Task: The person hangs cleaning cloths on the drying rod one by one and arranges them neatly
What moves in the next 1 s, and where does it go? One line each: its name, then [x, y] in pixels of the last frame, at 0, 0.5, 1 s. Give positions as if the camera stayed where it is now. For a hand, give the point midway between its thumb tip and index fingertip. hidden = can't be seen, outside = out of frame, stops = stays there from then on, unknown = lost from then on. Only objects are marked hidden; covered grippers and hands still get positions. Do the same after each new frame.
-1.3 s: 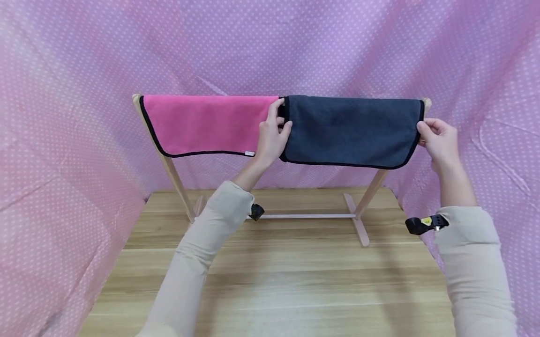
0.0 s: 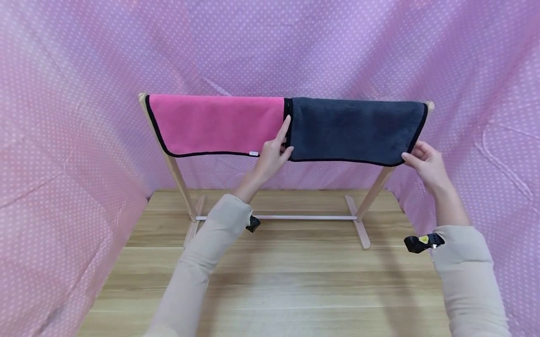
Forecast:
right hand: [406, 147] [414, 138] [406, 150]

